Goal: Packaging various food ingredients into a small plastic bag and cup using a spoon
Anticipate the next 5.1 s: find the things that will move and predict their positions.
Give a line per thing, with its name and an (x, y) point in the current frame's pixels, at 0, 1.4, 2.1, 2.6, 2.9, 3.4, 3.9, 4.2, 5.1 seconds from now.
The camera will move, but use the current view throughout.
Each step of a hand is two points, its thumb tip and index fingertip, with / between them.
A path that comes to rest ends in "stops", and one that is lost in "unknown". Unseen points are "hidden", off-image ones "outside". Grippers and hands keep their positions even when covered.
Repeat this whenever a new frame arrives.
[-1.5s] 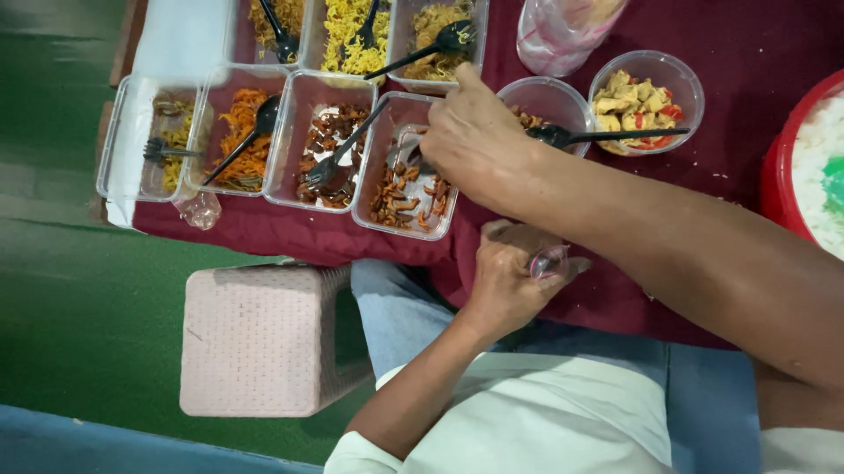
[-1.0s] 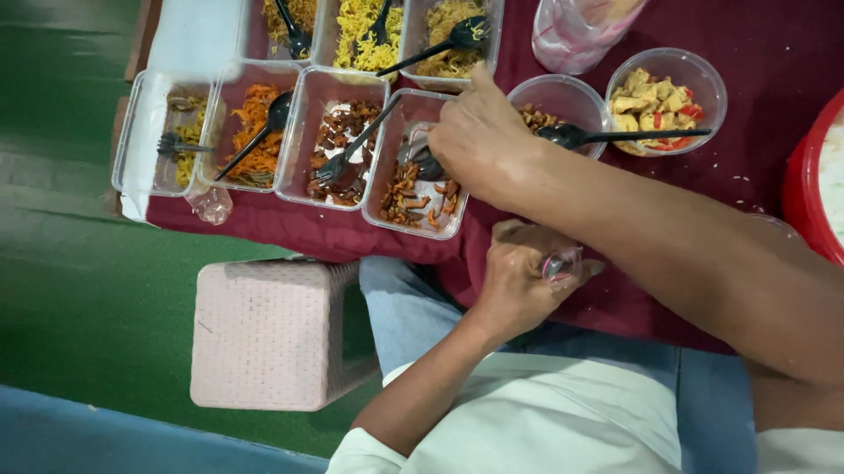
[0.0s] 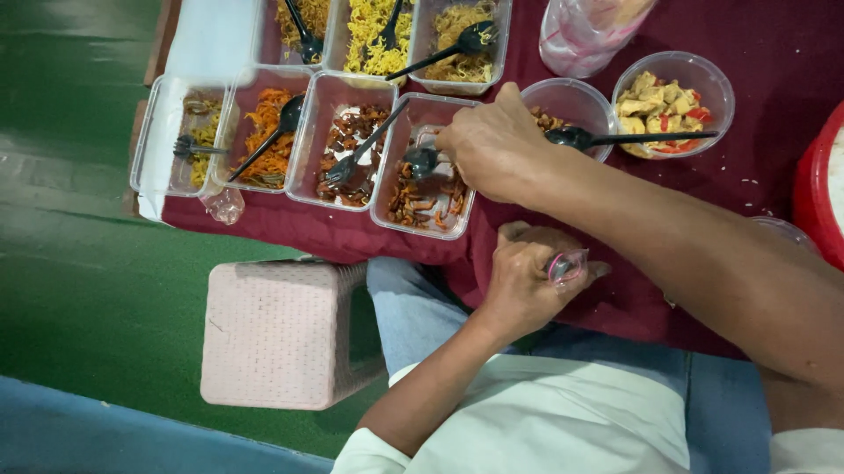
black plastic spork: (429, 159) (633, 265) (602, 260) (594, 252) (586, 258) (604, 255) (630, 249) (649, 240) (573, 231)
left hand: (601, 270)/(575, 267) (583, 267)/(567, 267) (579, 266)/(573, 260) (581, 270)/(562, 263) (584, 274)/(569, 254) (603, 263)/(595, 259) (623, 280)/(613, 255) (631, 281)/(611, 237) (623, 272)/(598, 195)
right hand: (479, 151)/(470, 169) (672, 271)/(652, 253) (659, 256)/(650, 275) (642, 254)/(633, 246) (620, 261)/(614, 244) (633, 262)/(634, 252) (682, 249)/(676, 253) (732, 233)/(698, 232) (593, 253)/(590, 222)

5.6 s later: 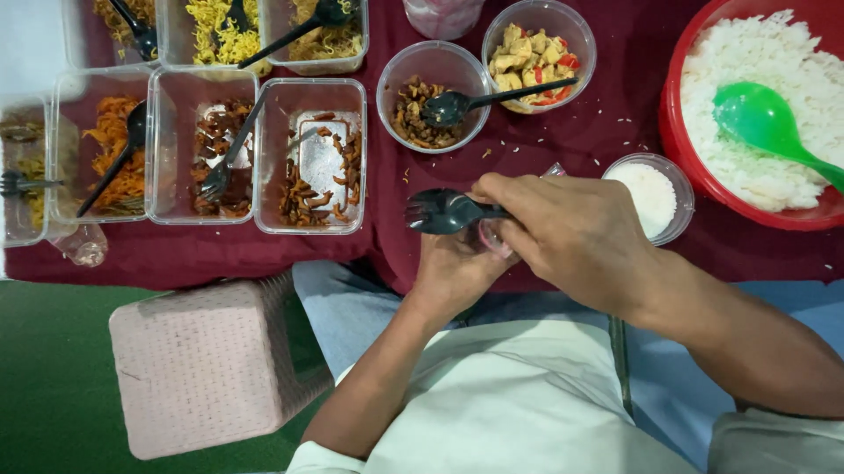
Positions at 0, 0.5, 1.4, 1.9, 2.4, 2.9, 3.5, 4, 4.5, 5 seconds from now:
black plastic spork: (462, 211) (460, 221) (469, 208) (371, 175) (315, 175) (309, 195) (296, 184) (335, 172) (431, 179) (544, 228)
small clear zip bag with pink seal: (492, 238) (490, 248) (488, 253) (499, 260) (499, 256) (498, 258) (494, 258) (487, 263) (499, 261) (501, 254)
left hand: (527, 239)/(507, 221) (527, 246)/(502, 237) (522, 244)/(500, 250) (523, 244)/(500, 250) (520, 238)/(497, 241) (530, 232)/(499, 247) (508, 238)/(492, 252) (501, 241)/(470, 268) (534, 251)/(499, 257) (531, 244)/(502, 247)
right hand: (499, 211)/(477, 196) (491, 221)/(475, 210) (485, 229)/(484, 194) (391, 184)/(415, 172) (342, 162)/(353, 168) (322, 188)/(346, 183) (311, 181)/(313, 175) (357, 171)/(341, 161) (458, 179)/(445, 157) (574, 237)/(551, 206)

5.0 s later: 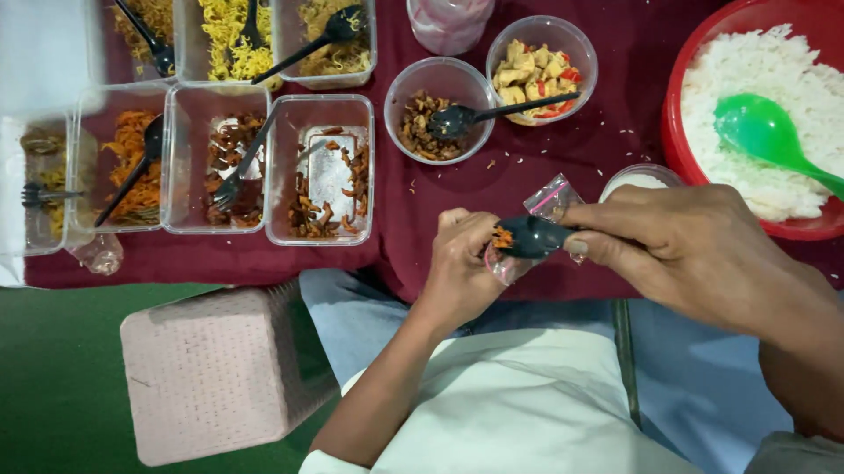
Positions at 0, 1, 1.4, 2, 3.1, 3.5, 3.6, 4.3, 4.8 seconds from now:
black plastic spork: (547, 237) (536, 246) (542, 244) (412, 191) (303, 197) (303, 187) (305, 183) (399, 176) (535, 220)
small clear zip bag with pink seal: (505, 262) (506, 257) (503, 258) (504, 262) (498, 264) (484, 267) (483, 267) (492, 261) (501, 255)
left hand: (535, 252)/(506, 256) (525, 249)/(511, 249) (528, 249)/(509, 252) (518, 246)/(497, 248) (502, 248)/(480, 263) (494, 237)/(476, 262) (494, 237)/(476, 263) (521, 250)/(487, 259) (529, 246)/(509, 245)
right hand: (576, 246)/(554, 216) (573, 241)/(574, 239) (579, 245)/(585, 238) (431, 190)/(462, 191) (323, 191)/(342, 190) (322, 184)/(337, 182) (323, 181)/(337, 179) (425, 177)/(414, 160) (560, 232)/(554, 199)

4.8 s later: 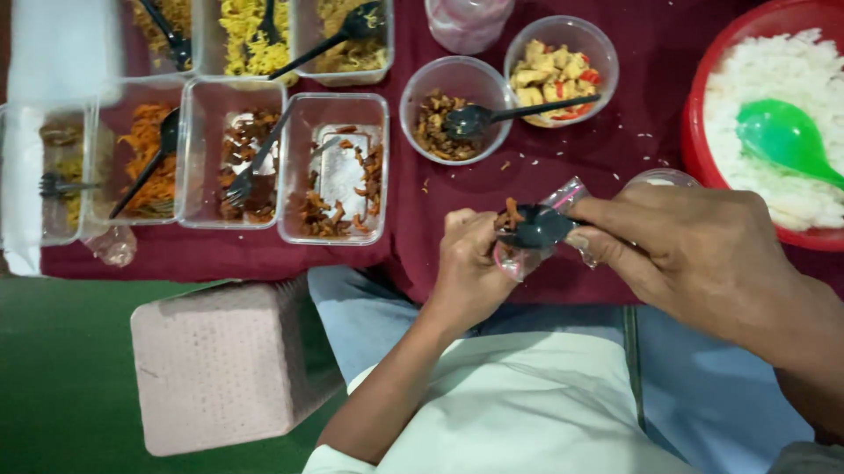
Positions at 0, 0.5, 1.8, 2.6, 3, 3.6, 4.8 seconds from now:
black plastic spork: (554, 226) (563, 252) (554, 244) (515, 218) (379, 186) hidden (347, 164)
left hand: (545, 252)/(525, 250) (524, 253)/(526, 249) (532, 253)/(518, 251) (543, 248)/(520, 254) (516, 242)/(500, 254) (525, 243)/(516, 235) (522, 247)/(501, 260)
right hand: (579, 239)/(574, 206) (589, 265)/(593, 245) (588, 244)/(604, 248) (533, 235)/(549, 199) (463, 166)/(454, 134) (357, 162)/(376, 164) (381, 153)/(387, 156)

